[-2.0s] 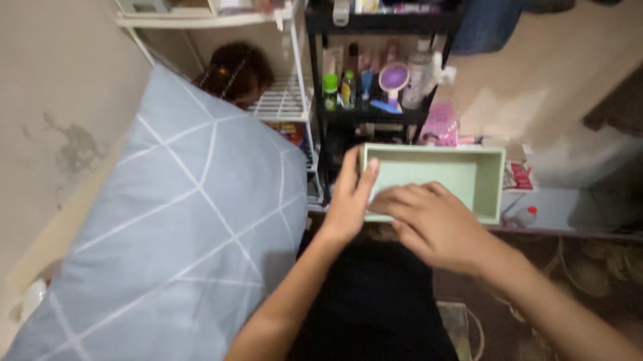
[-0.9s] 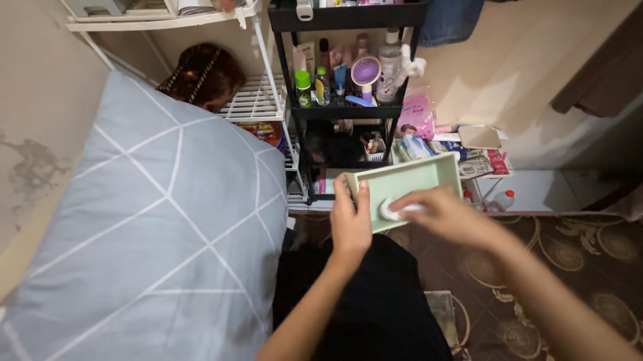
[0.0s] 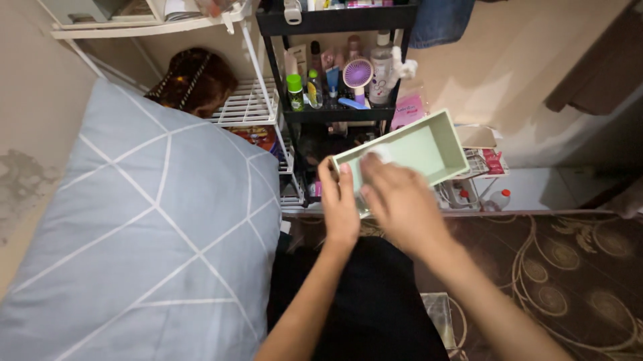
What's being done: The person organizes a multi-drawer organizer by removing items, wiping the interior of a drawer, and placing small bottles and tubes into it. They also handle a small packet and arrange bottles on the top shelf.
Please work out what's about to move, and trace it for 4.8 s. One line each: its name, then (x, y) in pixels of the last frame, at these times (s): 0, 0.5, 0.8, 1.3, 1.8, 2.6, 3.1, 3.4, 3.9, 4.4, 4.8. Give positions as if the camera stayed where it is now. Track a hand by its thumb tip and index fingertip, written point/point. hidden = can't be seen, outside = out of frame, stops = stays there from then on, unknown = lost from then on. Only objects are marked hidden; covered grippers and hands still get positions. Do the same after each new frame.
light green plastic drawer: (400, 162) (404, 161) (397, 168) (372, 169) (378, 175) (382, 177) (386, 183) (391, 178) (395, 179) (381, 172) (373, 177)
crumpled white tissue: (378, 153) (374, 161) (409, 142) (408, 158) (363, 199) (353, 218) (385, 183) (357, 175) (356, 201) (348, 204) (360, 198)
left hand: (342, 167)/(335, 158) (343, 174)/(338, 162) (337, 178)/(335, 168) (331, 185)/(312, 163) (333, 185)/(317, 164) (329, 178)/(325, 169) (334, 179)/(329, 173) (341, 177)/(335, 171) (340, 179)/(337, 169) (330, 180)/(321, 166) (332, 184)/(319, 171)
right hand: (371, 184)/(375, 156) (363, 191)/(369, 162) (389, 168)/(392, 150) (405, 178)/(408, 151) (374, 212)/(366, 203) (354, 224)/(351, 212) (384, 185)/(379, 177) (375, 180)/(376, 172) (364, 192)/(366, 184) (354, 219)/(353, 212) (367, 210)/(370, 201)

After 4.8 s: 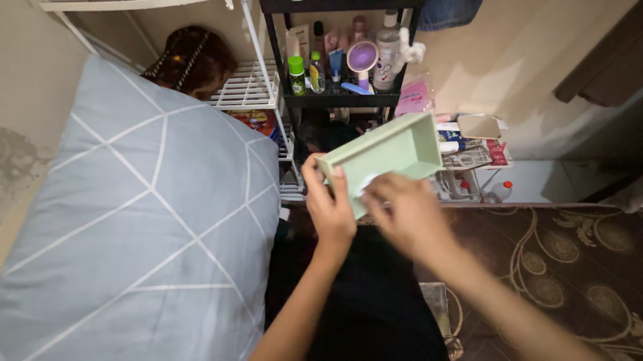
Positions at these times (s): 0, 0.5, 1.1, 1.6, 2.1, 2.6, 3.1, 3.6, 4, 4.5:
light green plastic drawer: (381, 162) (381, 153) (383, 162) (381, 163) (407, 169) (405, 181) (406, 178) (416, 191) (397, 193) (386, 195)
crumpled white tissue: (367, 185) (357, 147) (360, 152) (389, 173) (370, 165) (421, 179) (383, 212) (395, 215) (449, 184) (464, 189)
left hand: (338, 168)/(325, 155) (328, 160)/(324, 154) (330, 163)/(324, 155) (351, 165)/(332, 148) (369, 167)/(351, 157) (384, 170)/(359, 154) (376, 179)/(360, 163) (367, 179)/(365, 175) (356, 180)/(354, 181) (350, 187)/(349, 187)
right hand: (373, 197)/(377, 188) (353, 176)/(364, 147) (365, 175)/(360, 153) (393, 176)/(398, 172) (376, 166)/(378, 158) (426, 191)/(433, 181) (382, 217)/(388, 205) (399, 226)/(394, 217) (452, 185)/(447, 180) (467, 189)/(466, 190)

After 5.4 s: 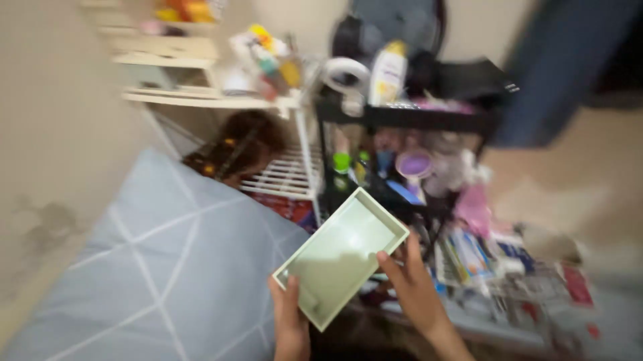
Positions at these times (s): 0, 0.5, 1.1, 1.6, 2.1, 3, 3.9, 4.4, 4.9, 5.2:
light green plastic drawer: (341, 258) (209, 177) (215, 154) (212, 116) (204, 111) (233, 118) (227, 119) (238, 125) (226, 125) (237, 121)
flat white gauze packet: hidden hidden (230, 29) (230, 29) (230, 20) (230, 3) (148, 21) (153, 37) (136, 4) (136, 4)
right hand: (388, 254)/(393, 224) (252, 165)/(246, 129) (267, 7)/(288, 10) outside outside (240, 8)/(238, 7) (165, 25)/(168, 23) (200, 98)/(169, 69) (259, 19)/(263, 12) (263, 34)/(268, 27)

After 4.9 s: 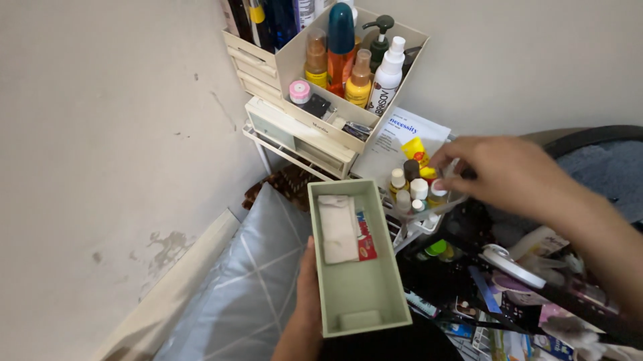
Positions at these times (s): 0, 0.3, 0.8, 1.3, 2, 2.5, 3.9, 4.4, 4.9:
yellow-label dropper bottle: (437, 196) (436, 192) (416, 171) (375, 203) (401, 173) (370, 219) stops
small brownish bottle with white cap: (419, 192) (419, 192) (419, 192) (419, 192) (419, 192) hidden hidden (412, 193) (421, 171)
right hand: (437, 185)/(439, 164) (432, 195)/(436, 173) (432, 169)/(425, 146) (375, 188)/(366, 175) (415, 160)/(397, 148) (379, 188)/(366, 181) (351, 186)/(353, 181) (420, 198)/(405, 174) (429, 177)/(424, 152)

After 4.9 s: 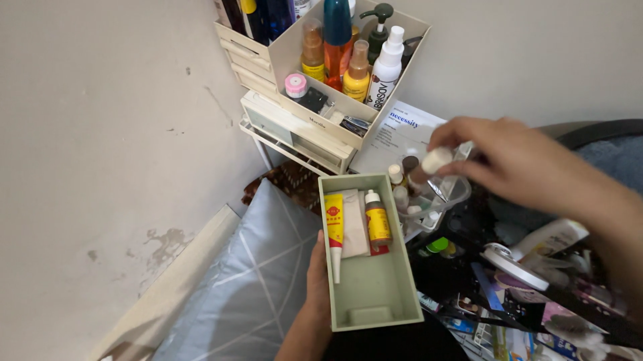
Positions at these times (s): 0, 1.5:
small brownish bottle with white cap: (428, 168) (358, 224)
small clear bottle: (401, 199) (418, 174)
right hand: (437, 175)/(432, 149) (422, 171)/(420, 157)

